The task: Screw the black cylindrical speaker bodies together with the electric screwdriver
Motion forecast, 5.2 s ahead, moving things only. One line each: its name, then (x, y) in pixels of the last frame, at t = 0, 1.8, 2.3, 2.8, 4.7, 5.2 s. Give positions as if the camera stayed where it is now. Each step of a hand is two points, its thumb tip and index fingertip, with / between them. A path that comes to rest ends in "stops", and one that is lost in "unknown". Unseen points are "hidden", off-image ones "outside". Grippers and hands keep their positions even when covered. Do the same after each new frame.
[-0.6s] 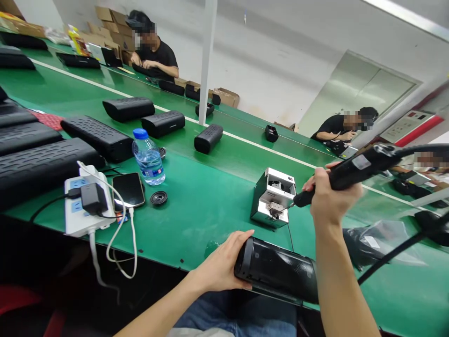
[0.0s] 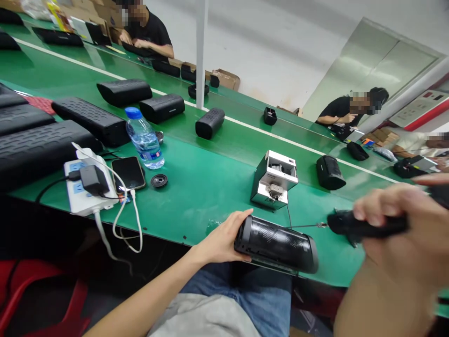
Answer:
black cylindrical speaker body: (276, 245) (276, 240) (278, 247) (277, 247) (274, 236) (275, 240)
left hand: (248, 263)/(253, 210) (251, 277)/(252, 211) (253, 269)/(252, 211) (251, 267)/(252, 211) (254, 250)/(247, 203) (252, 256)/(248, 205)

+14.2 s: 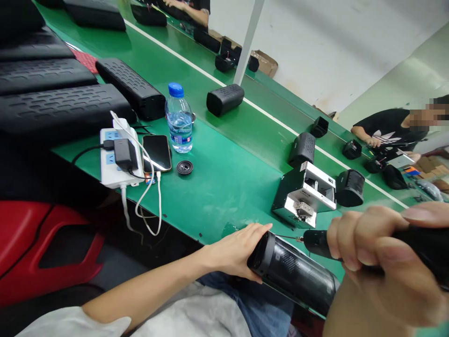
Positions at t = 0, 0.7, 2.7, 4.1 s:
black electric screwdriver: hidden (356, 227) (445, 271) outside
black cylindrical speaker body: (295, 275) (283, 258) (297, 278) (295, 277)

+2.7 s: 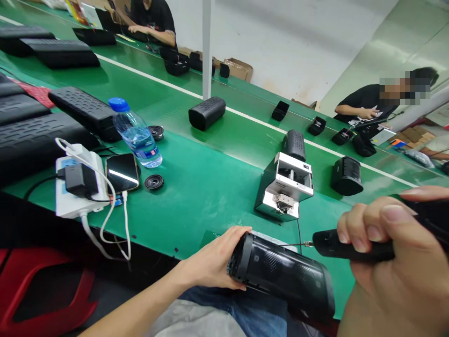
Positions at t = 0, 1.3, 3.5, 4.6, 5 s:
black electric screwdriver: (389, 240) (399, 187) (412, 247) (422, 204) (381, 167)
right hand: (364, 201)/(394, 199) (364, 168)/(390, 169) (370, 218)/(404, 219) (395, 171)/(428, 176) (345, 154)/(365, 154)

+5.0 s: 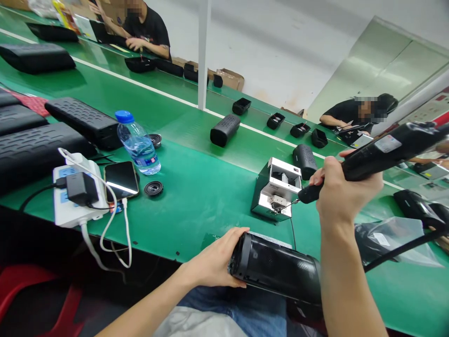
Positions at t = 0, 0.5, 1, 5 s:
black electric screwdriver: (352, 168) (387, 205) (435, 255) (395, 194)

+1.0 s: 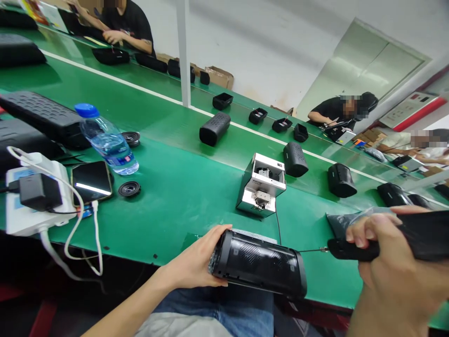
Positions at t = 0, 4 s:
black electric screwdriver: (396, 240) (357, 182)
left hand: (221, 286)/(232, 228) (229, 294)/(234, 226)
right hand: (363, 212)/(385, 217) (334, 161)/(352, 167)

